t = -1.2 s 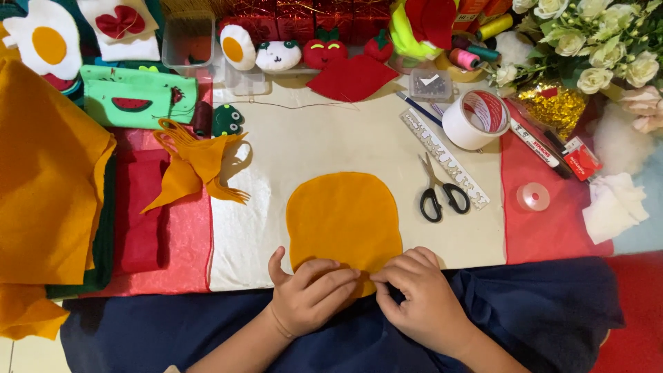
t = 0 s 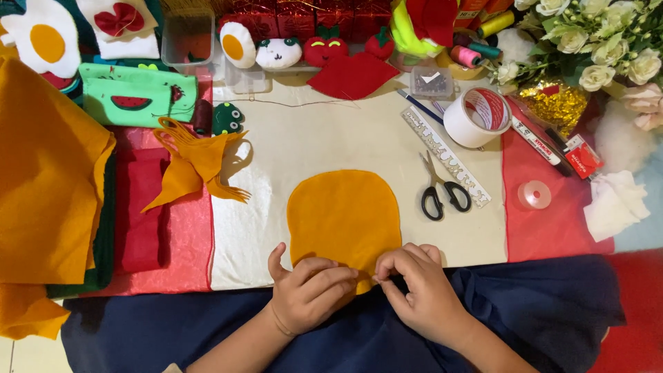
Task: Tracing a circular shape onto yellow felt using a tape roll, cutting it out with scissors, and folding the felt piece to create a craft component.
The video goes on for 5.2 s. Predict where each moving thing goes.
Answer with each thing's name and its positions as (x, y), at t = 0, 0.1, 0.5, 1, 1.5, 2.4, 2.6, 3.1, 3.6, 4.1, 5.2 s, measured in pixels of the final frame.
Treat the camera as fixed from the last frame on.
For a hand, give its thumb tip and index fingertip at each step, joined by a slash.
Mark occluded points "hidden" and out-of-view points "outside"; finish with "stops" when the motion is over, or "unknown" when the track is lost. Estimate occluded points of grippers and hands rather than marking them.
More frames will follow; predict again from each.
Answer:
left hand: (354, 280)/(347, 286) (355, 278)/(346, 287) (356, 276)/(349, 283) (355, 276)/(348, 285) (353, 279)/(347, 287) (347, 273)/(345, 278) (350, 273)/(347, 281) (348, 278)/(352, 277) (347, 278)/(343, 278) (346, 276)/(344, 273) (341, 273)/(336, 279)
right hand: (382, 278)/(381, 278) (381, 278)/(381, 279) (374, 280)/(378, 274) (372, 278)/(374, 278) (369, 279)/(372, 281) (369, 276)/(371, 280) (369, 274)/(372, 280) (366, 275)/(371, 278) (363, 278)/(370, 281) (373, 276)/(375, 280) (367, 273)/(370, 275)

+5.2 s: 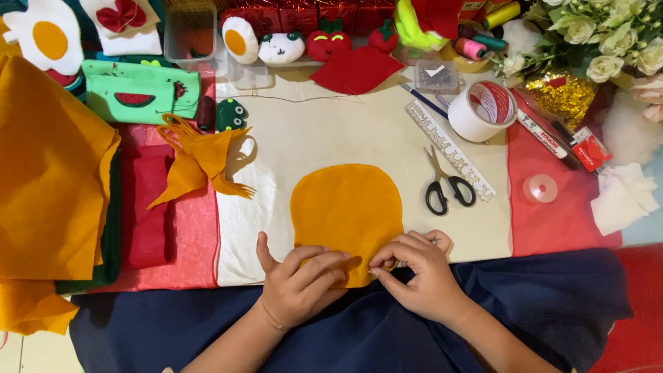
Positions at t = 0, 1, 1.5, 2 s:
left hand: (345, 268)/(340, 274) (352, 295)/(342, 261) (359, 251)/(347, 197) (285, 218)/(277, 211)
right hand: (371, 268)/(374, 269) (397, 264)/(378, 250) (361, 239)/(362, 187) (388, 211)/(404, 171)

